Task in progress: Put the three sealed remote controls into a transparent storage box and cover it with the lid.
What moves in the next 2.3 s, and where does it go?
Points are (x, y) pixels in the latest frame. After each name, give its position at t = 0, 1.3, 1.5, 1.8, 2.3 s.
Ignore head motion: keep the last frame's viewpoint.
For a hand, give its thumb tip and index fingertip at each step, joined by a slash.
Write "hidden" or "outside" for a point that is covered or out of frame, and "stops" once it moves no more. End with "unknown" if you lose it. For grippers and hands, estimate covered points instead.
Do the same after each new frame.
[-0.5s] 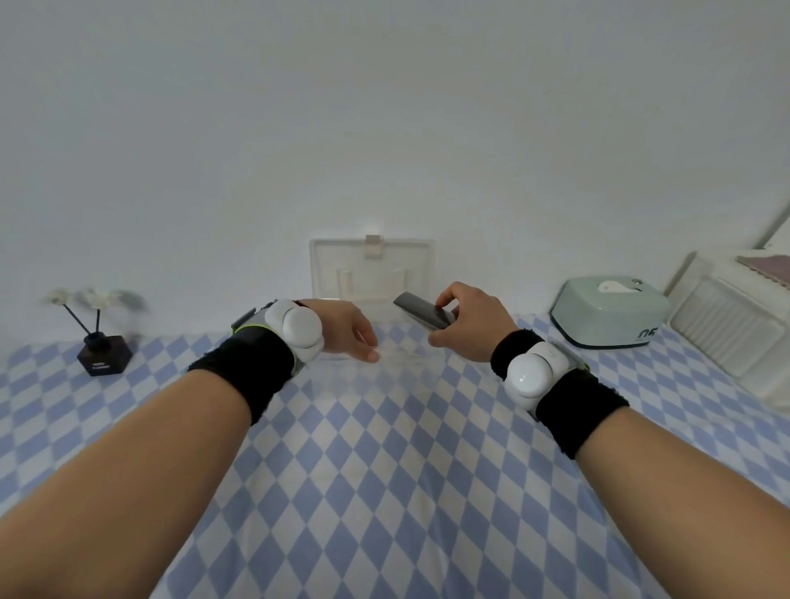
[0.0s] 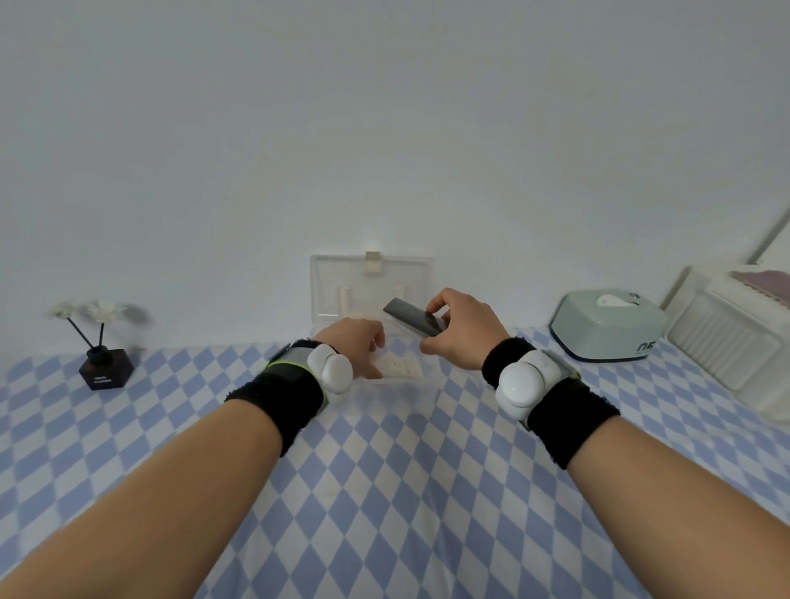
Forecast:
dark gray remote control: (413, 317) (361, 370) (361, 370) hidden hidden
transparent storage box lid: (372, 287) (360, 302) (357, 320) (355, 346) (352, 327)
left hand: (382, 374)/(378, 345) (328, 276)/(318, 266) (326, 302)/(314, 303) (324, 353)/(318, 355) (317, 337)/(313, 342)
right hand: (421, 345)/(428, 314) (350, 300)/(369, 307) (385, 280)/(405, 284) (379, 337)/(396, 330) (357, 366)/(387, 314)

